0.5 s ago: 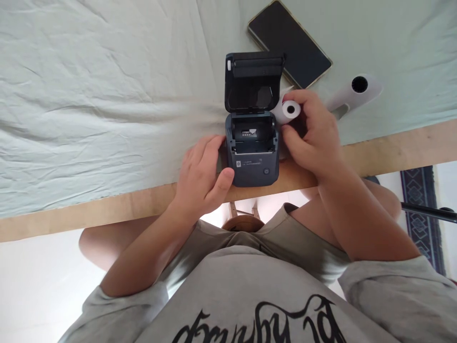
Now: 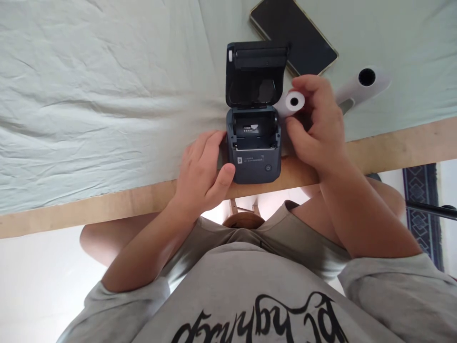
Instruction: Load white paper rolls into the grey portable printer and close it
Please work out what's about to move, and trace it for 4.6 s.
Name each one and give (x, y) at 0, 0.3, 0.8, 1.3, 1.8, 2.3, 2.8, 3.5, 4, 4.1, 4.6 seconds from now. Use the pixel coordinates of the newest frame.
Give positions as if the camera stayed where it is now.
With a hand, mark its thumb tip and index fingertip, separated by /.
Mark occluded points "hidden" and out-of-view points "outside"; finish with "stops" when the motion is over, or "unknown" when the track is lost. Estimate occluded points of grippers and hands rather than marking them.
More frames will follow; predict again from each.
grey portable printer: (254, 138) (255, 138) (254, 138) (255, 138) (255, 138) (255, 143) (248, 124) (253, 137) stops
white paper roll with narrow core: (291, 104) (291, 105) (290, 106) (291, 102) (316, 90) (265, 117) (246, 155) (258, 115) (253, 114) (253, 115) (255, 145)
left hand: (233, 166)/(233, 135) (233, 166)/(233, 135) (233, 165)/(234, 134) (233, 164)/(234, 134) (233, 164)/(231, 135) (239, 169)/(230, 136) (254, 170)/(247, 145) (237, 158)/(228, 115) (242, 157)/(235, 112) stops
right hand: (284, 121)/(286, 88) (285, 121)/(284, 93) (280, 126)/(279, 93) (279, 125)/(290, 84) (297, 111)/(320, 67) (266, 120)/(261, 109) (253, 151)/(256, 157) (264, 119)/(272, 123) (260, 118)/(265, 124) (258, 122)/(265, 125) (265, 160)/(273, 167)

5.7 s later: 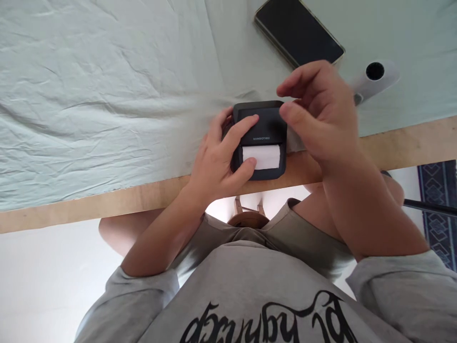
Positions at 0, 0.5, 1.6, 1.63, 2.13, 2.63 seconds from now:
left hand: (257, 164)/(257, 118) (260, 164)/(257, 122) (263, 189)/(235, 126) (263, 188)/(235, 126) (261, 181)/(232, 125) (258, 179)/(231, 120)
right hand: (277, 109)/(282, 93) (259, 137)/(256, 113) (288, 139)/(266, 100) (287, 139)/(265, 100) (277, 134)/(261, 104) (274, 134)/(258, 102)

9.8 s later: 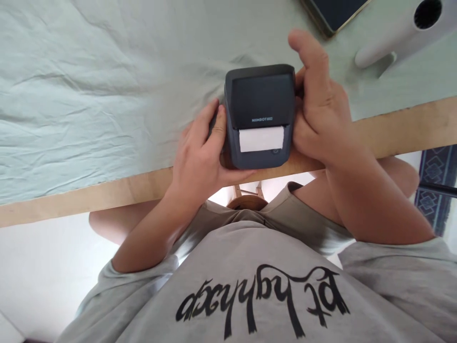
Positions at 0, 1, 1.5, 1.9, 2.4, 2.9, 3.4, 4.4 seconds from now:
white paper roll with narrow core: (261, 139) (261, 139) (260, 123) (307, 43) (348, 51) (314, 67) (318, 66) (318, 66)
left hand: (259, 173)/(234, 106) (246, 157)/(235, 105) (236, 160)/(239, 113) (232, 157)/(239, 113) (235, 157)/(238, 113) (235, 155)/(236, 115) (234, 151)/(237, 114) (236, 154)/(234, 116)
right hand: (283, 109)/(280, 41) (279, 72)/(274, 67) (264, 120)/(261, 96) (302, 74)/(289, 22) (303, 75)/(329, 66) (321, 93)/(344, 22) (359, 67)/(392, 14) unknown

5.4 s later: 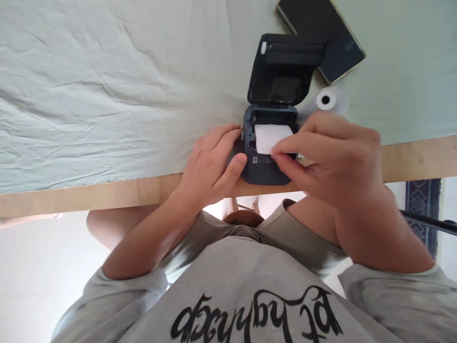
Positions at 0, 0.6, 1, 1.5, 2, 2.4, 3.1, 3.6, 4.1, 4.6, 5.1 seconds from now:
grey portable printer: (271, 133) (282, 131) (276, 143) (274, 146) (276, 143) (276, 143) (267, 144) (269, 147) (274, 147) (270, 150) (270, 141)
white paper roll with wide core: (273, 138) (274, 145) (273, 160) (273, 166) stops
left hand: (247, 153)/(249, 134) (250, 32)/(250, 5) unknown
right hand: (280, 145)/(274, 157) (278, 173)/(275, 183) (288, 181)/(275, 181) (283, 201)/(301, 211) unknown

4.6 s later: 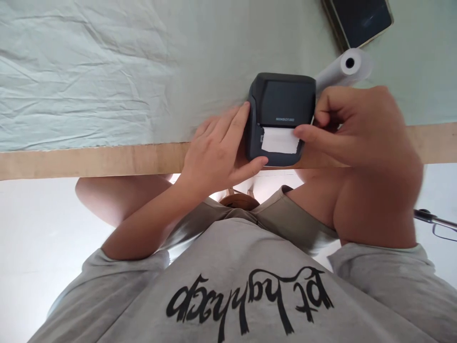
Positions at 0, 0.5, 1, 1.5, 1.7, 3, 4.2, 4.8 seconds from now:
grey portable printer: (281, 119) (281, 109) (284, 106) (282, 107) (283, 106) (280, 108) (281, 110) (277, 108)
white paper roll with narrow core: (339, 71) (339, 71) (339, 71) (339, 71) (339, 71) (336, 72) (292, 86) (277, 115)
white paper roll with wide core: (280, 140) (280, 140) (284, 120) outside (434, 46) (413, 44) stops
left hand: (268, 159)/(257, 107) (263, 158)/(257, 103) (256, 156)/(259, 96) (257, 158)/(251, 105) (257, 158)/(252, 104) (254, 156)/(258, 105) (255, 156)/(256, 108) (261, 170)/(272, 130)
right hand: (302, 129)/(336, 131) (304, 81)/(300, 88) (291, 110)/(278, 93) outside (385, 53)/(410, 56) (314, 94)/(337, 47) (288, 100)/(285, 96) (282, 137)/(286, 139)

